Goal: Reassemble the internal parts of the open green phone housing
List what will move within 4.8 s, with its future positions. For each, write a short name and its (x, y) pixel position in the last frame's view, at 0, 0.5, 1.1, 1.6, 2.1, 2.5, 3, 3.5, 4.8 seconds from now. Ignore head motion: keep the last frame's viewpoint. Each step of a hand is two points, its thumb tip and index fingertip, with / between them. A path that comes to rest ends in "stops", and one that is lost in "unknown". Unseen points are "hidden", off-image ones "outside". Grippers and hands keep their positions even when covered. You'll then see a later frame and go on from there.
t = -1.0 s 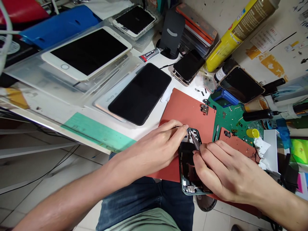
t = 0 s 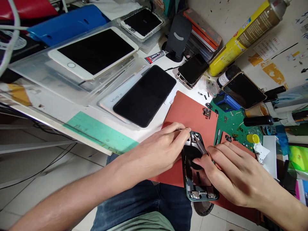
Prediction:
silver precision screwdriver with red cap: (206, 155) (205, 153) (198, 148) (200, 154) (199, 152) (201, 151) (205, 152) (205, 150) (240, 149)
right hand: (208, 166)/(199, 162) (214, 166)/(202, 160) (205, 178)/(194, 169) (199, 170)/(192, 167) (199, 170)/(192, 165) (201, 163)/(196, 163) (208, 163)/(200, 161) (214, 162)/(203, 157) (234, 148)/(243, 149)

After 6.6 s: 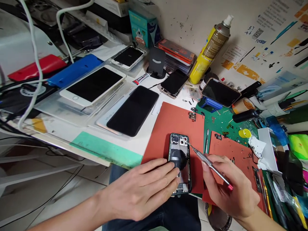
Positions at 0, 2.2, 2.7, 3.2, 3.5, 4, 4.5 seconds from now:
open green phone housing: (180, 163) hidden hidden hidden (182, 170) (177, 164) (179, 165)
silver precision screwdriver with red cap: (212, 167) (185, 155) (185, 154) (184, 153) (184, 153) (186, 159) (182, 156)
right hand: (205, 164)/(206, 166) (193, 178)/(186, 170) (193, 178)/(184, 169) (193, 177)/(186, 170) (193, 179)/(185, 169) (191, 175)/(186, 170) (186, 175)/(184, 170)

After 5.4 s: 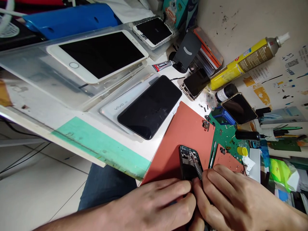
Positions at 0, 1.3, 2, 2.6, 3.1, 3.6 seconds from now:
left hand: (187, 211)/(194, 209) (194, 209)/(200, 219) (195, 210)/(198, 215) (195, 210)/(198, 216) (190, 215)/(200, 216) (187, 212)/(199, 215)
right hand: (204, 201)/(192, 189) (203, 203)/(194, 191) (202, 198)/(192, 186) (201, 198)/(194, 188) (205, 200)/(197, 190) (205, 196)/(199, 189)

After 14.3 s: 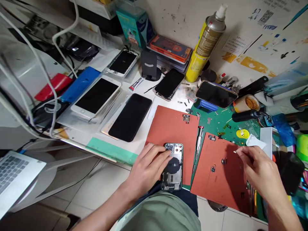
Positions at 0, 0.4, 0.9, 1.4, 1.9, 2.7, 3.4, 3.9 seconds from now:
tiny metal phone part: (235, 151) (184, 148) (178, 145) (177, 145) (181, 144) (195, 154) hidden hidden
left hand: (167, 156)/(172, 152) (171, 156)/(175, 147) (168, 156)/(174, 147) (166, 154)/(173, 147) (166, 154)/(175, 146) (168, 152)/(177, 146) unknown
right hand: (239, 153)/(238, 153) (191, 146)/(187, 151) (184, 145)/(179, 149) (184, 146)/(178, 147) (187, 145)/(180, 145) (198, 156)/(195, 155) (253, 193)/(245, 192) (255, 198)/(250, 202)

